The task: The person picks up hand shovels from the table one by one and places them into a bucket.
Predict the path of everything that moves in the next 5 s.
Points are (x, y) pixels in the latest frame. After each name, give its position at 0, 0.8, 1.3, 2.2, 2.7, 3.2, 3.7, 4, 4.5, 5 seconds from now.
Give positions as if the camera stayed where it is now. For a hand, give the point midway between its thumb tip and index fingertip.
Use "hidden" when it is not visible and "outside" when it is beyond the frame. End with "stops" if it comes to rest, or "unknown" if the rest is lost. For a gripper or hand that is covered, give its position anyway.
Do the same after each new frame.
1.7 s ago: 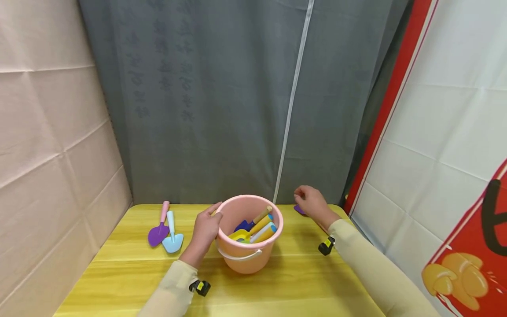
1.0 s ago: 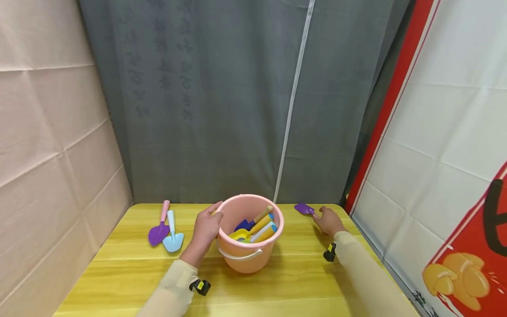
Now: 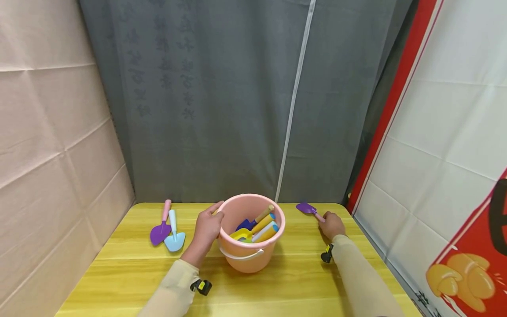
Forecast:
purple square shovel with pink handle: (314, 212) (313, 210) (310, 204) (306, 200) (299, 193) (295, 187) (290, 186) (287, 186) (280, 189) (269, 199)
right hand: (322, 223) (320, 218) (318, 214) (312, 207) (306, 202) (304, 197) (300, 195) (297, 195) (290, 198) (280, 207)

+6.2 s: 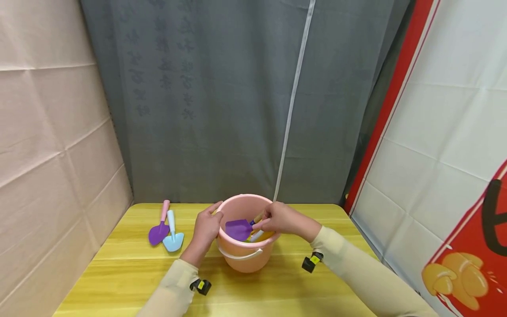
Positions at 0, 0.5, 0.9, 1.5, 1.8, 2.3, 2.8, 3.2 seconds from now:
purple square shovel with pink handle: (249, 228) (245, 233) (245, 237) (245, 239) (249, 238) stops
right hand: (261, 231) (257, 235) (255, 240) (255, 241) (257, 238) (256, 239) (262, 208) unknown

